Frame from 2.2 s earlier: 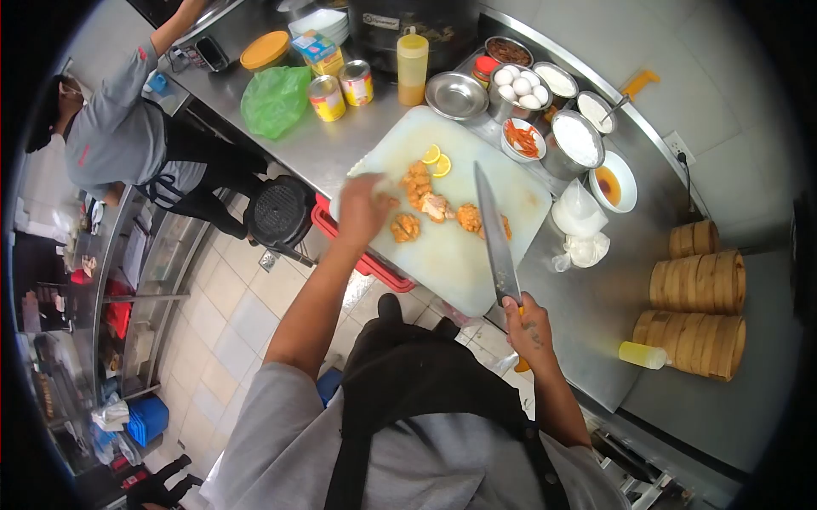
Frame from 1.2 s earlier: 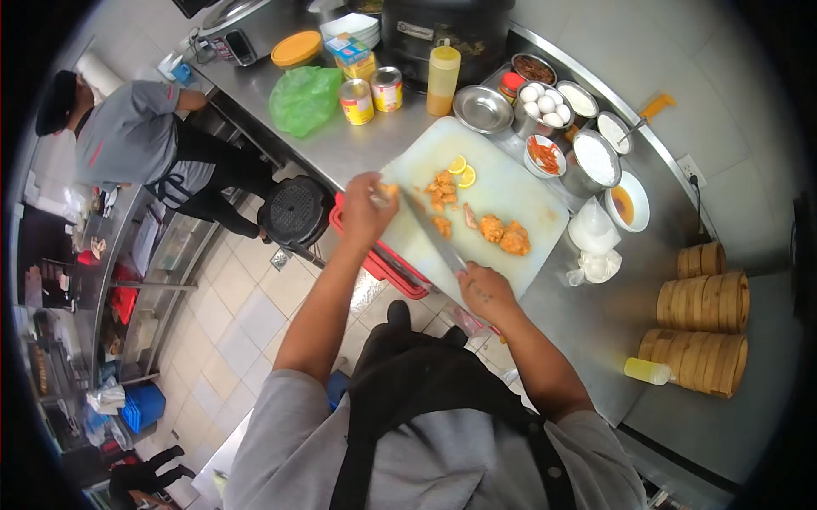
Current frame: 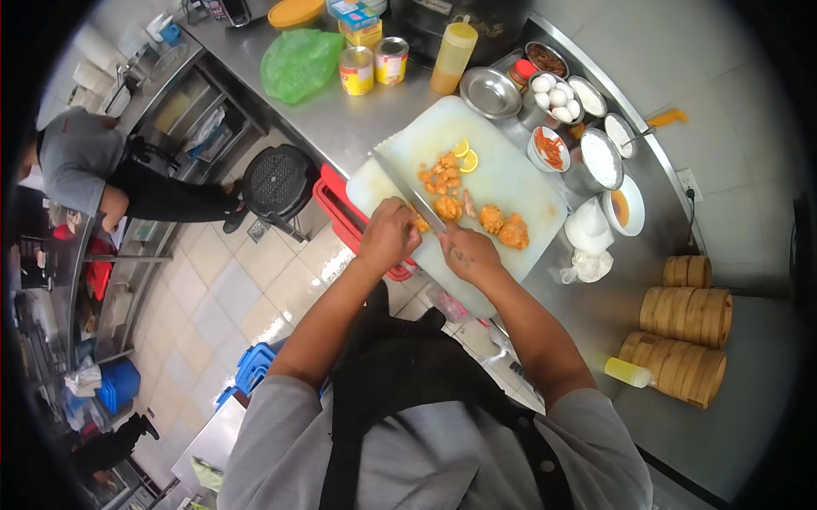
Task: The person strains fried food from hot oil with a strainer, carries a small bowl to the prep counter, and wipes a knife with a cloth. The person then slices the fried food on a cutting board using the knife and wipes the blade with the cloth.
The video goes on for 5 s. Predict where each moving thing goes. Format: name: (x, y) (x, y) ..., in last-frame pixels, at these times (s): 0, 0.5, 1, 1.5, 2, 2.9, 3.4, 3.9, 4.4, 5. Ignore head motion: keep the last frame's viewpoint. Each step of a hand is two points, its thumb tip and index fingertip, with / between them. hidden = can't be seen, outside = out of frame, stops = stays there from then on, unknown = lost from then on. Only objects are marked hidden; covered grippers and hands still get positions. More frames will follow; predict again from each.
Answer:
large knife with orange handle: (428, 214) (451, 251) (466, 244) (586, 268) (432, 261) (455, 231) (431, 216) (432, 228) (449, 218) (441, 240)
round fried chicken piece: (492, 218) (492, 218) (492, 218) (497, 224) (360, 208) (421, 212) (416, 214) (413, 218) (408, 219) (396, 222)
left hand: (413, 224)/(411, 216) (412, 225)/(411, 217) (412, 221)/(411, 210) (493, 235)/(494, 205) (381, 211)/(360, 194) (414, 219)/(412, 202) (416, 216)/(410, 205) (412, 220)/(404, 207) (412, 231)/(404, 205) (408, 220)/(389, 208)
right hand: (444, 234)/(452, 236) (466, 272)/(475, 274) (480, 273)/(486, 276) (575, 299)/(566, 306) (456, 288)/(464, 291) (470, 264)/(479, 269) (453, 247)/(462, 251) (443, 247)/(452, 252) (458, 236)/(464, 243) (456, 265)/(464, 269)

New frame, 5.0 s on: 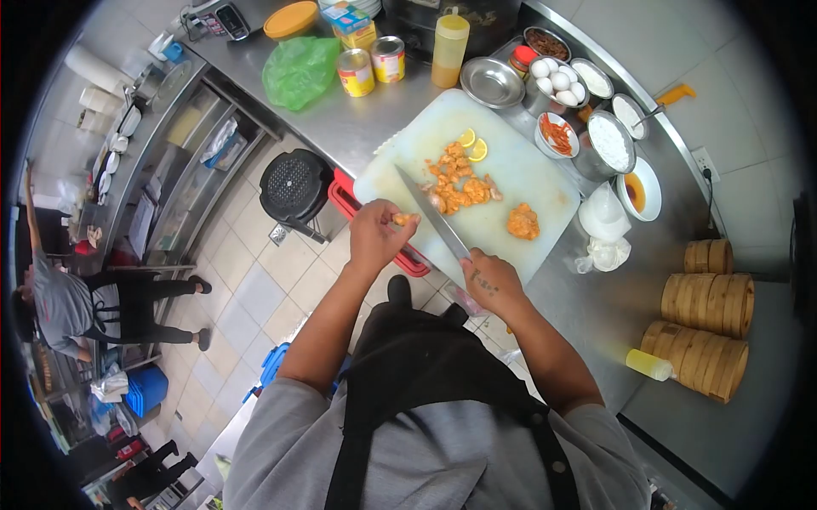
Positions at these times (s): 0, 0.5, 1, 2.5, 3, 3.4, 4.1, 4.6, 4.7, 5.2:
large knife with orange handle: (448, 235) (445, 227) (450, 241) (434, 215) (551, 222) (557, 249) (459, 240) (456, 229) (449, 230) (423, 207)
round fried chicken piece: (402, 219) (415, 216) (420, 224) hidden hidden hidden hidden hidden hidden hidden
left hand: (413, 217)/(393, 206) (410, 224)/(404, 211) (414, 224)/(412, 212) (419, 217)/(415, 207) (446, 197)/(442, 182) (437, 188)/(434, 183) (383, 163)/(377, 162) (413, 218)/(410, 204) (414, 216)/(412, 205) (420, 218)/(417, 212)
right hand: (464, 259)/(473, 262) (463, 249)/(471, 253) (470, 263)/(479, 265) (455, 235)/(466, 237) (547, 249)/(546, 258) (553, 279)/(552, 290) (476, 262)/(484, 267) (474, 256)/(481, 261) (471, 257)/(480, 262) (440, 230)/(444, 229)

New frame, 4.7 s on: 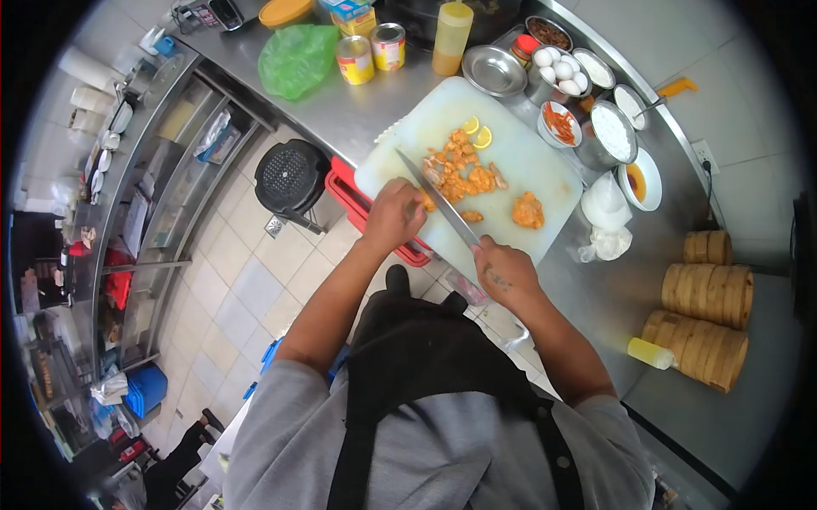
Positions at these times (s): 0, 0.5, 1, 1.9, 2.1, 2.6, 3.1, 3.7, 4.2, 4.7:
large knife with orange handle: (456, 219) (427, 196) (419, 214) (464, 209) (456, 212) (446, 210) (455, 210) (435, 198) (453, 208) (450, 208)
large fried chicken piece: (527, 210) (527, 210) (534, 218) (433, 200) (431, 202) (429, 205) (435, 202) (427, 206) (424, 204) (414, 203)
left hand: (419, 205)/(417, 194) (425, 208)/(422, 201) (526, 217)/(549, 196) (432, 215)/(425, 185) (422, 209)/(421, 186) (423, 209)/(421, 194) (427, 204)/(424, 191) (424, 215)/(419, 195) (423, 211)/(417, 188) (407, 203)/(397, 197)
right hand: (478, 246)/(486, 252) (445, 220)/(449, 219) (460, 264)/(466, 260) (485, 241)/(492, 246) (479, 244)/(488, 249) (467, 242)/(477, 247) (472, 235)/(482, 238) (451, 225)/(459, 227) (470, 234)/(478, 237) (467, 236)/(473, 240)

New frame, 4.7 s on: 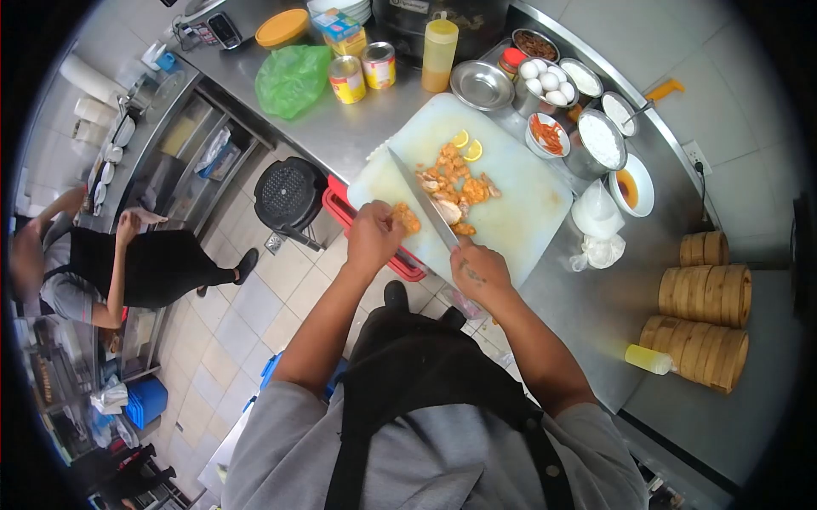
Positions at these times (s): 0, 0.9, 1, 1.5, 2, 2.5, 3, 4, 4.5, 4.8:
large knife with orange handle: (438, 222) (422, 215) (425, 217) (440, 230) (428, 208) (433, 229) (424, 213) (474, 210) (545, 224) (546, 227)
large fried chicken piece: (405, 218) (409, 228) (410, 226) (418, 222) (417, 218) (423, 227) (415, 221) hidden hidden hidden
left hand: (397, 218)/(387, 212) (403, 241)/(403, 219) (403, 240)/(402, 218) (414, 228)/(414, 211) (409, 229)/(405, 211) (416, 229)/(414, 220) (408, 222)/(406, 210) (417, 220)/(413, 200) (469, 221)/(473, 201) (467, 233)/(466, 215)
right hand: (455, 248)/(461, 252) (438, 237)/(445, 237) (446, 240)/(454, 241) (461, 255)/(471, 257) (446, 228)/(453, 231) (453, 252)/(460, 252) (443, 234)/(451, 236) (487, 243)/(495, 249) (542, 255)/(541, 264) (545, 256)/(542, 264)

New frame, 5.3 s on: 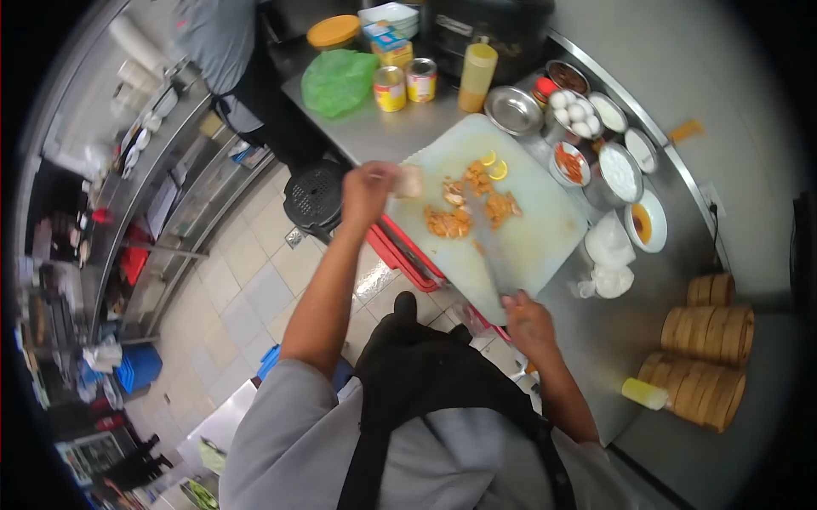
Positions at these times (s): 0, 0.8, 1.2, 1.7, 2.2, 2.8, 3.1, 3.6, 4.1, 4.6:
large knife with orange handle: (495, 265) (474, 249) (475, 247) (460, 226) (453, 217) (462, 241) (461, 217) (438, 215) (536, 250) (561, 250)
left hand: (394, 171)/(396, 169) (421, 219)/(424, 207) (434, 226)/(436, 218) (433, 225)/(434, 213) (429, 232)/(429, 221) (432, 229)/(431, 224) (420, 233)/(420, 222) (430, 232)/(428, 225) (412, 228)/(409, 212) (345, 293)/(350, 275)
right hand: (508, 296)/(513, 299) (487, 273)/(494, 279) (490, 272)/(496, 279) (471, 248)/(475, 251) (466, 244)/(473, 247) (476, 269)/(482, 271) (466, 247)/(475, 252) (452, 236)/(459, 240) (542, 280)/(548, 284) (563, 285)/(564, 287)

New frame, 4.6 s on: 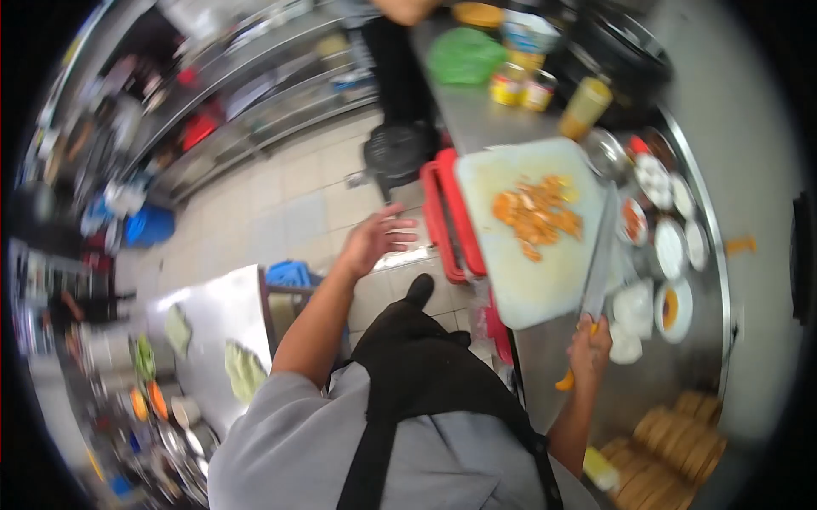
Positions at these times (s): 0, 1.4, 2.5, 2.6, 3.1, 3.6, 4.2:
large knife with orange handle: (596, 283) (199, 375) (244, 405) (265, 399) (383, 391) (581, 382) (610, 246)
light green cloth: (244, 370) (222, 385) (221, 356) (207, 356) (306, 321) (304, 300) (306, 258)
left hand: (394, 223)/(404, 213) (216, 383)/(212, 370) (210, 344)/(212, 343) (196, 343)/(196, 343) (295, 317)/(286, 295) (305, 281)/(291, 269) (291, 252)/(294, 240)
right hand: (584, 315)/(583, 319) (250, 386)/(244, 369) (303, 412)/(303, 392) (328, 414)/(331, 393) (428, 411)/(450, 398) (563, 395)/(575, 394) (594, 284)/(610, 279)

